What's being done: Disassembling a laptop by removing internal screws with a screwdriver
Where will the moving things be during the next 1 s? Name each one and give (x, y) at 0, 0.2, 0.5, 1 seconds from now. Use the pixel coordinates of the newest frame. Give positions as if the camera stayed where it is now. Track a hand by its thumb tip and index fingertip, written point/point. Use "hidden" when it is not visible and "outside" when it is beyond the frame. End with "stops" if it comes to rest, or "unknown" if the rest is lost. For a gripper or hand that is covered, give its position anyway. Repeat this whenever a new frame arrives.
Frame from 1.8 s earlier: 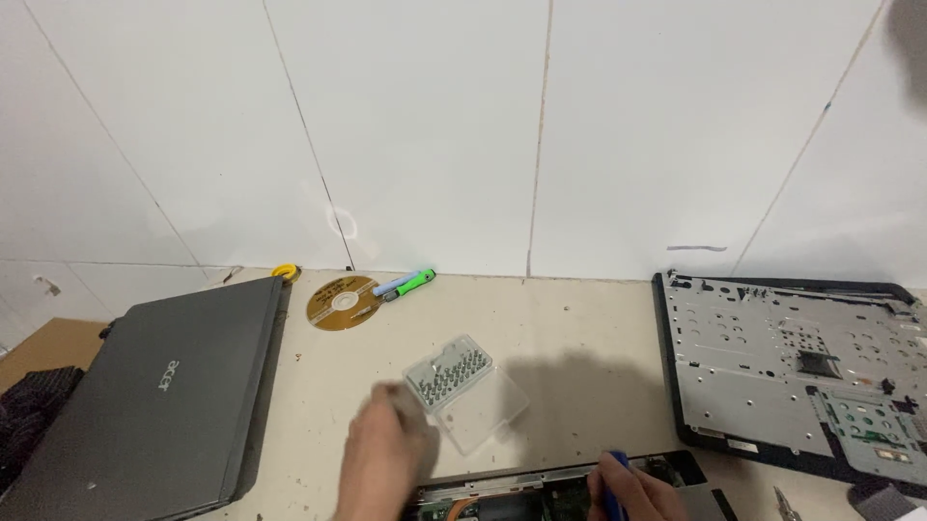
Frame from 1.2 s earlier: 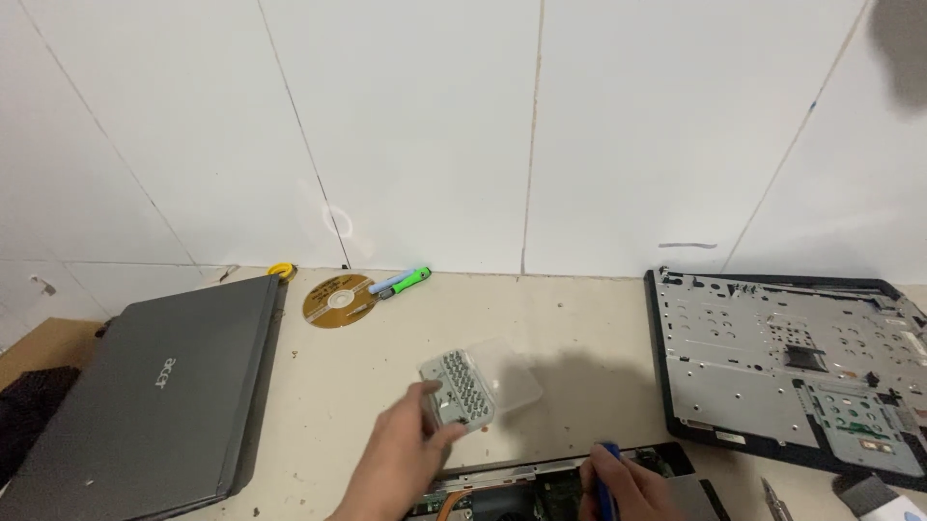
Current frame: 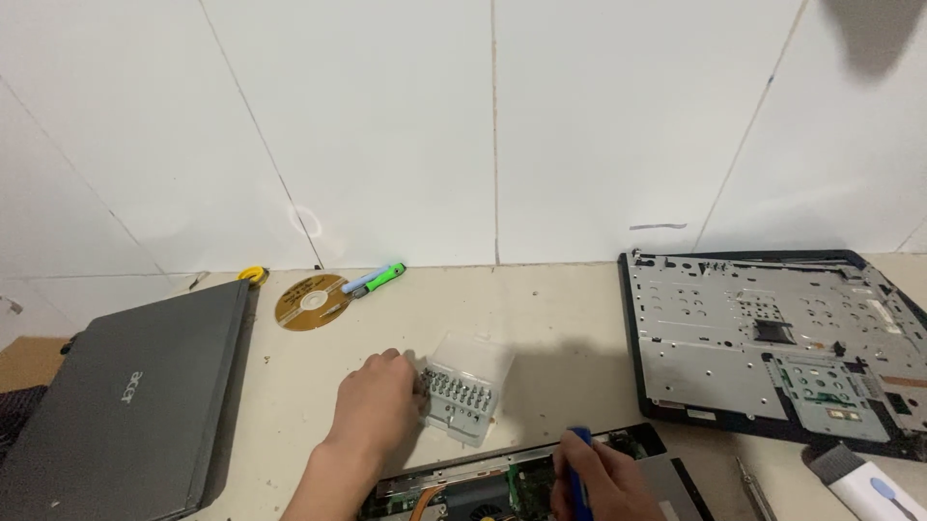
left hand: (411, 402)/(409, 383) (409, 404)/(414, 376) (408, 404)/(413, 373) (435, 407)/(428, 391)

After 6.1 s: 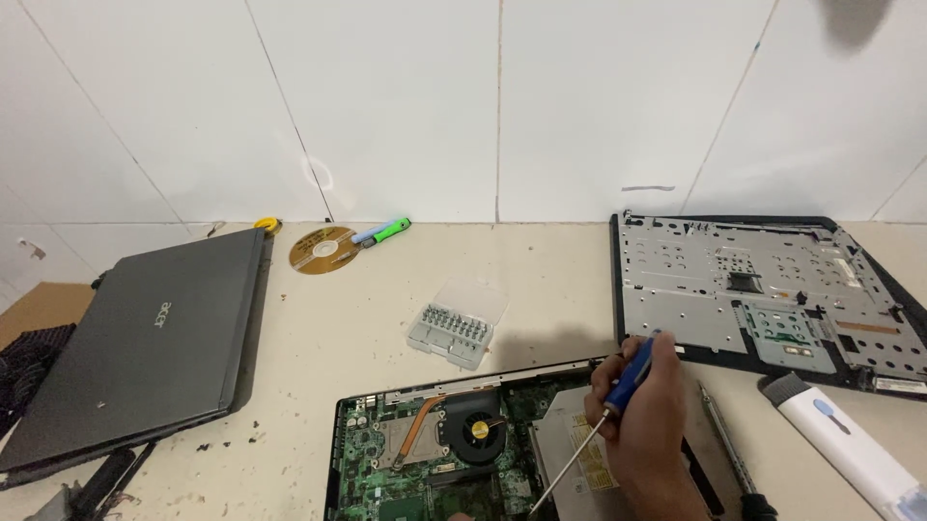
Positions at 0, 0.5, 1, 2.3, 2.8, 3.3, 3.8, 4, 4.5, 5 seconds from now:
blue-handled screwdriver: (610, 410) (642, 323) (746, 346) (698, 365) (697, 366) (695, 366) (696, 366) (697, 362) (673, 361) (700, 362)
right hand: (665, 333)/(623, 353) (667, 324)/(678, 309) (765, 333)/(752, 323) (692, 357)/(693, 339) (703, 327)/(699, 333) (699, 335)/(695, 335) (702, 325)/(698, 332) (703, 326)/(696, 330) (727, 321)/(699, 327) (757, 321)/(722, 330)

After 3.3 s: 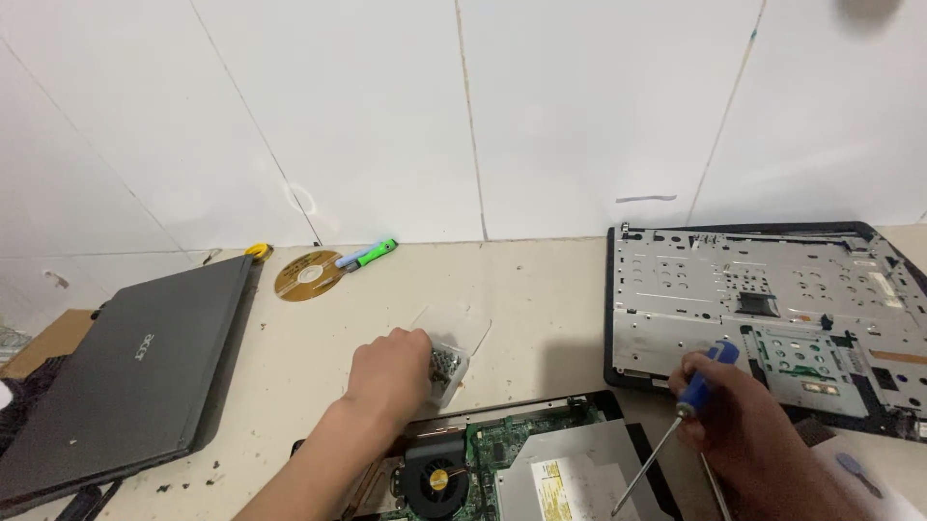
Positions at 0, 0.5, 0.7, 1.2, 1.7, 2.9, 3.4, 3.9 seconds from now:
blue-handled screwdriver: (688, 404) (688, 405) (687, 401) (652, 402) (681, 405) (680, 415) (677, 409) (678, 406)
left hand: (407, 374)/(414, 362) (416, 380)/(415, 371) (425, 374)/(426, 380) (519, 457)/(523, 460) (504, 463)/(517, 453) (534, 461)/(542, 470) (543, 472)/(551, 484) (545, 466)/(552, 478)
right hand: (692, 368)/(687, 367) (693, 357)/(690, 365) (692, 358)/(686, 363) (712, 357)/(683, 362) (747, 357)/(707, 367) (751, 364)/(717, 370) (723, 349)/(686, 389) (724, 348)/(684, 388)

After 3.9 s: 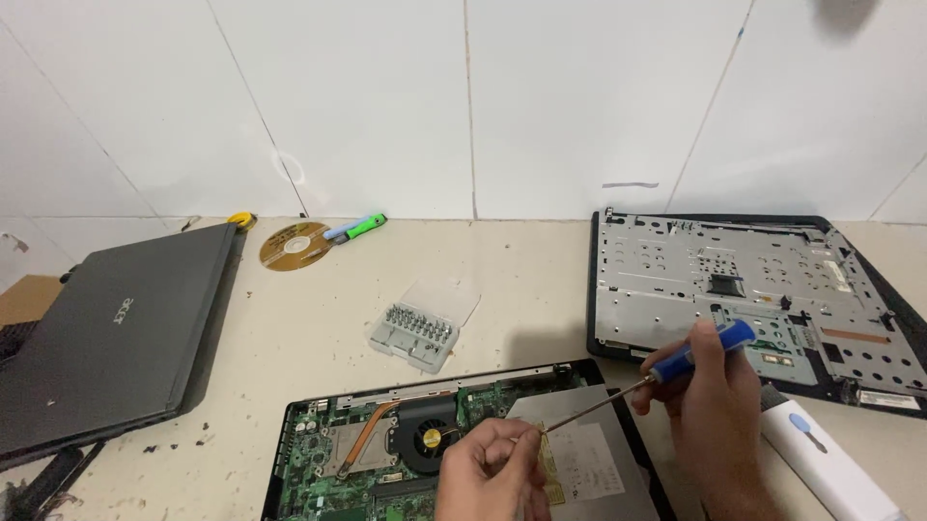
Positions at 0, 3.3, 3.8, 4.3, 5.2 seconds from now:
blue-handled screwdriver: (659, 373) (678, 366) (661, 370) stops
open laptop base with exposed motherboard: (442, 460) (471, 438) (472, 421) (473, 435) (475, 410)
left hand: (535, 429)/(541, 440) (289, 470)/(284, 458) (303, 418)/(301, 415) (301, 443)/(299, 433) (317, 411)/(317, 379)
right hand: (703, 321)/(665, 357) (719, 322)/(704, 335) (701, 330)/(681, 346) (697, 334)/(679, 349) (703, 340)/(685, 354)

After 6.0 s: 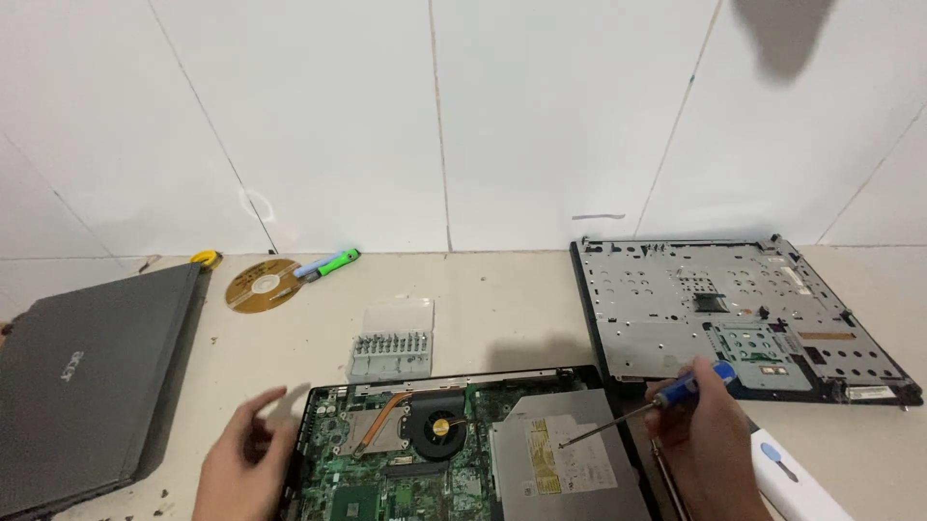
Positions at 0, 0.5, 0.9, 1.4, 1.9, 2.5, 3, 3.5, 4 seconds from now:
blue-handled screwdriver: (663, 398) (661, 414) (645, 418) (624, 423) (593, 451) (602, 445) (597, 459) (601, 462) (613, 458)
open laptop base with exposed motherboard: (466, 463) (465, 444) (466, 467) (459, 481) (463, 485) stops
left hand: (291, 421)/(288, 393) (296, 397)/(313, 402) (289, 402)/(311, 399) (280, 406)/(312, 396) (286, 406)/(316, 390) stops
right hand: (700, 357)/(673, 378) (700, 360)/(677, 384) (681, 366)/(652, 393) (655, 366)/(637, 385) (623, 380)/(602, 403) (639, 382)/(620, 406) (635, 396)/(619, 413) (643, 397)/(624, 415) (651, 393)/(633, 415)

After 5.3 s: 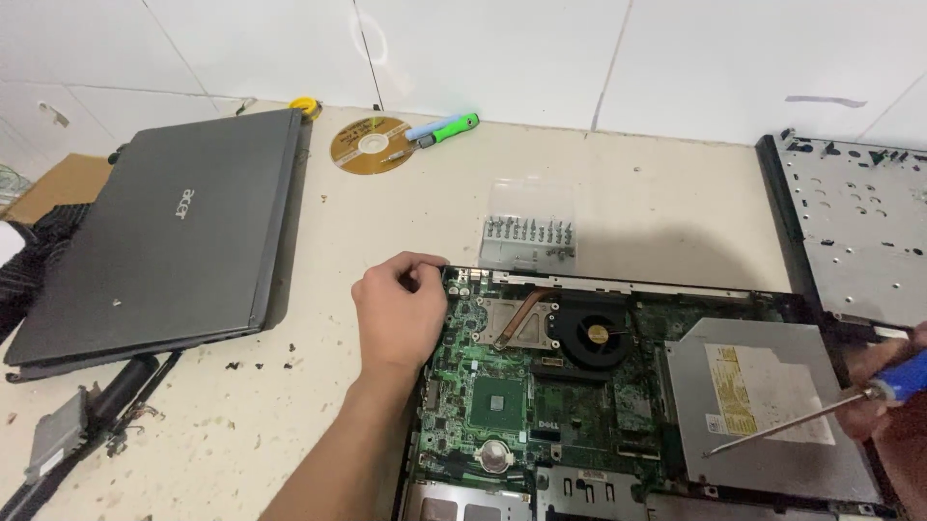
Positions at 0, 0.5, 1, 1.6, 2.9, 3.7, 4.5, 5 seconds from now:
blue-handled screwdriver: hidden (885, 390) (827, 384) (775, 390) (913, 361) (888, 367) (878, 370) (874, 370)
open laptop base with exposed motherboard: (626, 405) (626, 406) (626, 401) (626, 399) (623, 384) (621, 389) stops

